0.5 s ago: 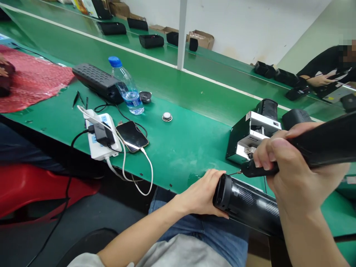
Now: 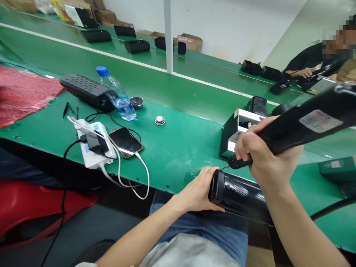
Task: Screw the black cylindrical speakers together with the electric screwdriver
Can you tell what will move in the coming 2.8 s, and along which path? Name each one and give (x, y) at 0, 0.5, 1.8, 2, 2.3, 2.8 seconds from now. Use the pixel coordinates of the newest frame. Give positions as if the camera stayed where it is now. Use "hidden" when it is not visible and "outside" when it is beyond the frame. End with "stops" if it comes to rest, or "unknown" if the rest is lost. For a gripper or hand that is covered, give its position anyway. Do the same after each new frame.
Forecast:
black electric screwdriver: (290, 129) hidden (350, 115) hidden hidden hidden

